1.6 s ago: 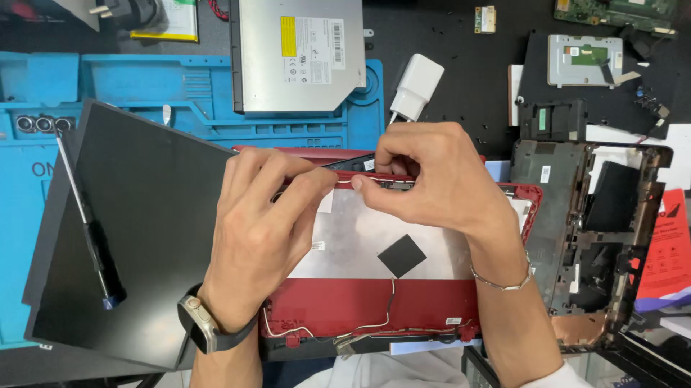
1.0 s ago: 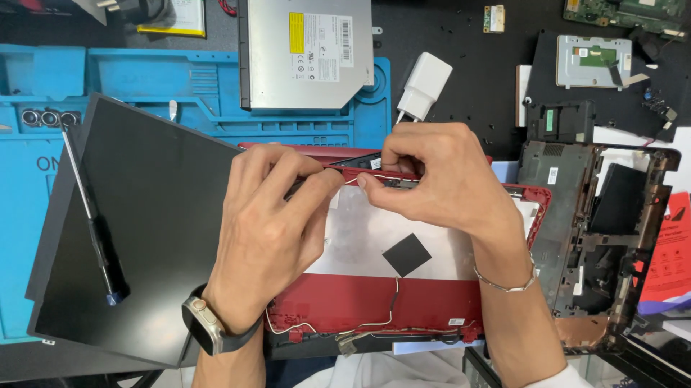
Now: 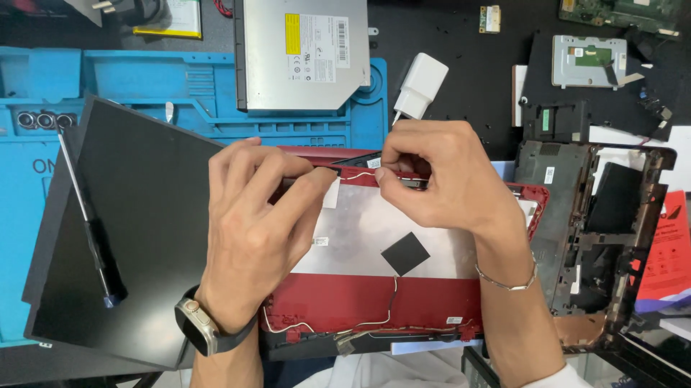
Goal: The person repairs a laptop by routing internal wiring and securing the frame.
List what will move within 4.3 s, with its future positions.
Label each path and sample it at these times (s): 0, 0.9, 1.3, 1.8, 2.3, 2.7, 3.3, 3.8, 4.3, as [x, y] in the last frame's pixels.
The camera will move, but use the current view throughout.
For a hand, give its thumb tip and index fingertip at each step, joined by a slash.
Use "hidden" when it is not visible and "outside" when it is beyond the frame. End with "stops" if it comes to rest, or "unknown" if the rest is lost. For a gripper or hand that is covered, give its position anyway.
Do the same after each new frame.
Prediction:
white antenna wire: [352, 177] [322, 173] [319, 173] [319, 174] [316, 177] [309, 177] stops
left hand: [319, 190]/[327, 174] [289, 176]/[290, 163] [288, 176]/[289, 165] [287, 190]/[298, 168] [291, 192]/[294, 176] [291, 181]/[290, 168] [306, 185]/[306, 157] [301, 183]/[298, 162] [303, 189]/[297, 168]
right hand: [385, 175]/[401, 171] [369, 179]/[411, 175] [367, 179]/[410, 173] [368, 178]/[411, 175] [366, 183]/[407, 179] [354, 183]/[399, 180] [331, 180]/[342, 170] [328, 181]/[332, 168] [330, 182]/[340, 170]

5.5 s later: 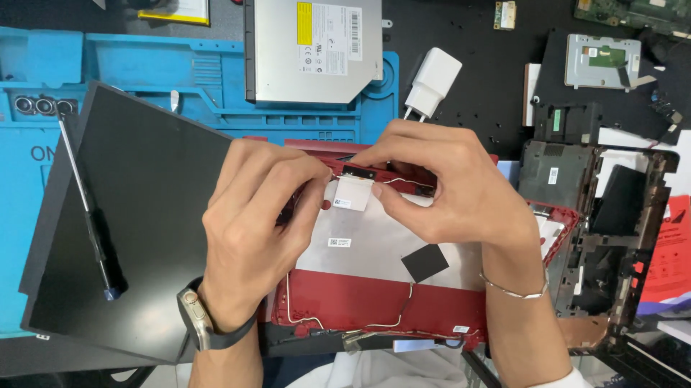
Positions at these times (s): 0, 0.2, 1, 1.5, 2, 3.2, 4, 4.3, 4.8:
red laptop screen back cover: [416, 257] [417, 258] [414, 261] [413, 263] [411, 265] [395, 274] [386, 285] [389, 283] [393, 278]
white antenna wire: [340, 178] [340, 179] [328, 180] [323, 176] [320, 174] [310, 176] [304, 185] [309, 189] [313, 175]
left hand: [320, 176]/[319, 167] [318, 178]/[317, 169] [307, 169]/[303, 165] [296, 168]/[290, 163] [288, 171]/[286, 164] [286, 173]/[294, 156] [295, 169]/[300, 158] [294, 168]/[298, 160] [294, 174]/[294, 164]
right hand: [382, 190]/[362, 163] [382, 192]/[356, 167] [373, 195]/[351, 168] [375, 192]/[354, 168] [376, 191]/[357, 167] [333, 185]/[325, 167] [309, 195]/[310, 178] [317, 182]/[318, 175] [321, 173]/[321, 168]

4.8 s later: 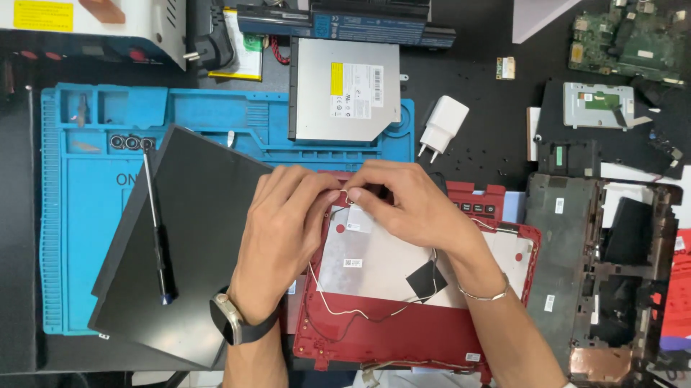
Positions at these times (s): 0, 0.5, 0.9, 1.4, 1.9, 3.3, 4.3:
left hand: [333, 194]/[333, 186] [334, 191]/[329, 186] [330, 192]/[329, 186] [313, 203]/[331, 186] [316, 210]/[335, 189] [312, 222]/[332, 198] [308, 221]/[326, 197]

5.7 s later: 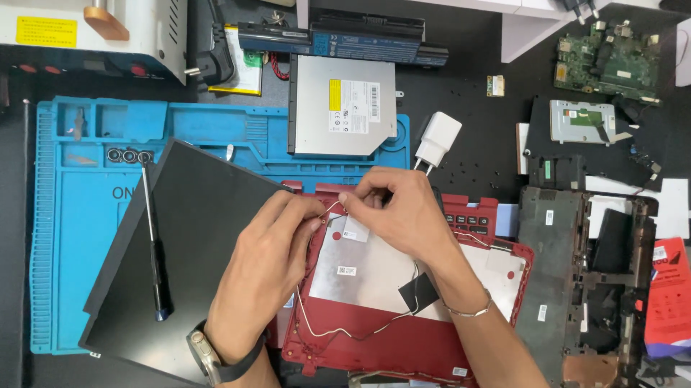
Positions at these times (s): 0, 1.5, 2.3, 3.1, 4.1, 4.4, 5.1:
white antenna wire: [334, 205] [332, 208] [335, 207] [339, 201] [350, 197] stops
left hand: [318, 221]/[320, 212] [308, 226]/[317, 207] [306, 232]/[321, 206] [329, 221]/[331, 207] [328, 231]/[339, 207] [329, 227]/[339, 207] [321, 236]/[340, 210]
right hand: [345, 199]/[357, 204] [337, 220]/[346, 202] [351, 215]/[349, 205] [353, 203]/[346, 194] [363, 194]/[357, 177] [364, 194]/[358, 195] [363, 197]/[361, 204]

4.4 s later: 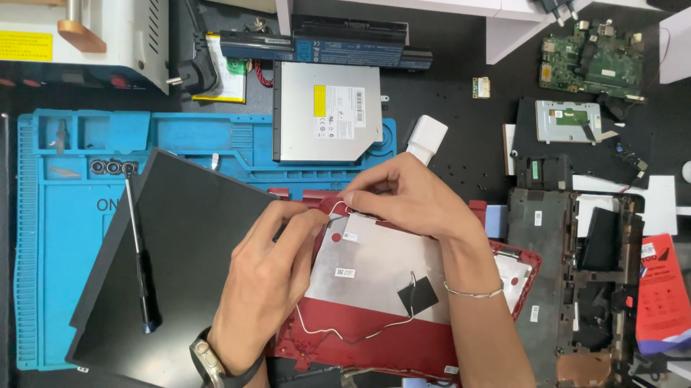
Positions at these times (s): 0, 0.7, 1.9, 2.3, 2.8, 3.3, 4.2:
left hand: [312, 236]/[321, 216] [304, 245]/[321, 218] [307, 220]/[306, 201] [306, 216]/[304, 201] [309, 226]/[308, 208] [301, 247]/[319, 212] [313, 244]/[317, 225]
right hand: [349, 200]/[344, 201] [348, 203]/[347, 210] [337, 206]/[343, 210] [331, 212]/[348, 210] [331, 206]/[348, 208] [330, 203]/[348, 205] [330, 200]/[348, 205]

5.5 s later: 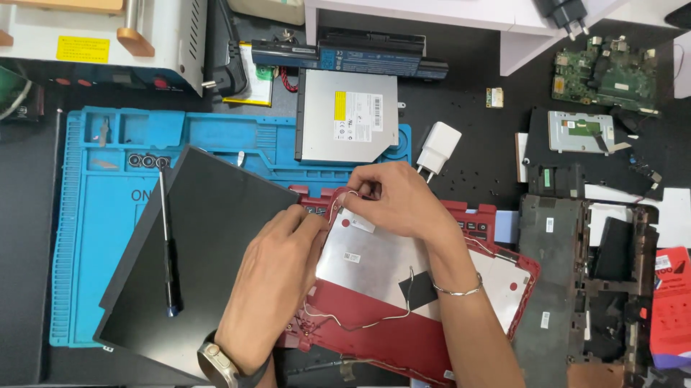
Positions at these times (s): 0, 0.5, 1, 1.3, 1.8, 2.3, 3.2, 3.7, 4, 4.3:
left hand: [322, 238]/[320, 230] [315, 240]/[317, 231] [306, 249]/[315, 223] [311, 253]/[320, 225] [311, 251]/[317, 224] [314, 243]/[322, 228] [313, 249]/[318, 223] [311, 253]/[316, 226] [311, 247]/[311, 229] [309, 257]/[312, 229]
right hand: [343, 200]/[355, 201] [341, 203]/[353, 198] [340, 203]/[352, 199] [338, 202]/[351, 198] [339, 202]/[350, 199] [341, 202]/[352, 198] [328, 210]/[353, 205] [339, 205]/[350, 203] [334, 206]/[351, 202] [333, 206]/[351, 202]

